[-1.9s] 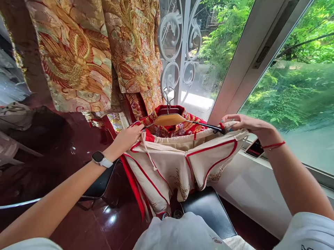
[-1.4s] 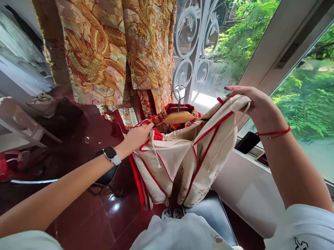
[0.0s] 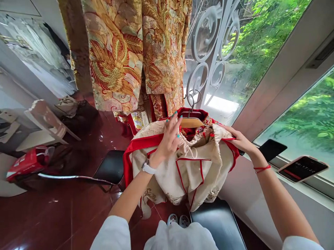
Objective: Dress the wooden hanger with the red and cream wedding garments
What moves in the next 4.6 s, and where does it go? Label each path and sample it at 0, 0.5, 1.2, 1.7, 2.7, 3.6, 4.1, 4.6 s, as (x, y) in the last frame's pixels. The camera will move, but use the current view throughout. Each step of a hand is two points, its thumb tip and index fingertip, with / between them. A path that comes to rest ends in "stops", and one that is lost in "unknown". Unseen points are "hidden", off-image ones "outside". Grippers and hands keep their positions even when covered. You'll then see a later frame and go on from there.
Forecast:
cream skirt with red trim: (182, 165) (183, 162) (182, 163) (181, 161) stops
left hand: (177, 135)/(181, 118) (167, 134)/(169, 125) (190, 193)/(192, 185) (188, 190)/(193, 190) (171, 194)/(172, 194) (185, 188)/(188, 189) (185, 188)/(188, 186) (188, 178)/(188, 173)
right hand: (221, 136)/(215, 126) (232, 158)/(237, 146) (196, 191)/(191, 186) (193, 189)/(192, 193) (191, 194)/(192, 200) (189, 186)/(192, 195) (187, 185)/(192, 193) (189, 173)/(192, 181)

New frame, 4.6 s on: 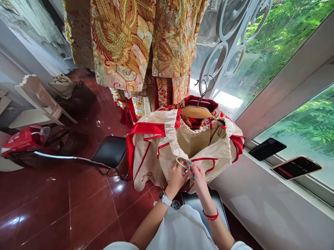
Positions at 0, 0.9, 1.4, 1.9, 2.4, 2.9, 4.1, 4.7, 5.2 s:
cream skirt with red trim: (180, 149) (180, 151) (185, 152) (187, 151) (183, 153) (181, 152) (181, 154) (182, 152) (185, 154)
left hand: (186, 168)/(186, 163) (183, 159)/(187, 161) (166, 129)/(162, 133) (172, 102)/(166, 110) (175, 147)/(175, 145) (183, 157)/(182, 150) (187, 160)/(189, 154) (187, 161)/(191, 155) (193, 157)/(195, 152)
right hand: (189, 163)/(191, 170) (195, 140)/(194, 146) (237, 122)/(239, 128) (227, 109)/(230, 119) (206, 150)/(207, 147) (189, 151)/(188, 149) (191, 154)/(190, 161) (191, 156)/(193, 163) (199, 148)/(198, 155)

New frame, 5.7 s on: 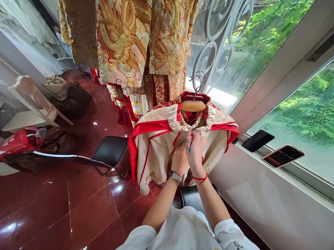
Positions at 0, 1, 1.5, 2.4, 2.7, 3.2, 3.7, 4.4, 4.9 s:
right hand: (191, 135)/(188, 138) (234, 130)/(235, 128) (243, 122)/(236, 112) (219, 125)/(212, 114) (166, 125)/(167, 117) (162, 121)/(167, 121) unknown

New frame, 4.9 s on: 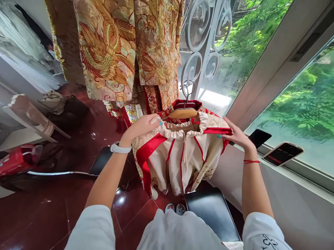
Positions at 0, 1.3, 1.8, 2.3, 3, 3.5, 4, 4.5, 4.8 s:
left hand: (161, 123)/(161, 122) (180, 163)/(180, 169) (187, 208)/(186, 225) (183, 214)/(178, 231) (180, 170)/(182, 177) (178, 193)/(178, 207) (160, 172)/(162, 175) (143, 133)/(143, 139) (144, 131)/(141, 131)
right hand: (220, 132)/(221, 118) (202, 168)/(198, 167) unknown

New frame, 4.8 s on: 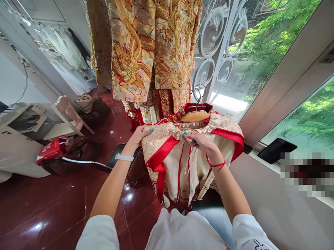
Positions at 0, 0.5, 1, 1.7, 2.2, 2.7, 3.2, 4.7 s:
left hand: (155, 129)/(152, 129) (148, 132)/(149, 131) (157, 147)/(158, 147) (188, 163)/(190, 178) (185, 154)/(183, 160) (189, 153)/(184, 161) (178, 147)/(179, 154) (125, 162)/(121, 158)
right hand: (182, 135)/(192, 141) (181, 140)/(189, 144) (182, 138)/(190, 142) (177, 135)/(182, 139) (184, 138)/(183, 145) (190, 142)/(183, 142) (190, 143)/(182, 139) (215, 142)/(207, 145)

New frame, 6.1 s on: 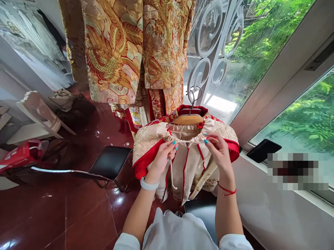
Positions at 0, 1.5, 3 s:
left hand: (179, 143)/(175, 150) (184, 145)/(190, 144) (177, 144)/(175, 145)
right hand: (204, 142)/(204, 138) (186, 144)/(182, 147) (213, 147)/(214, 151)

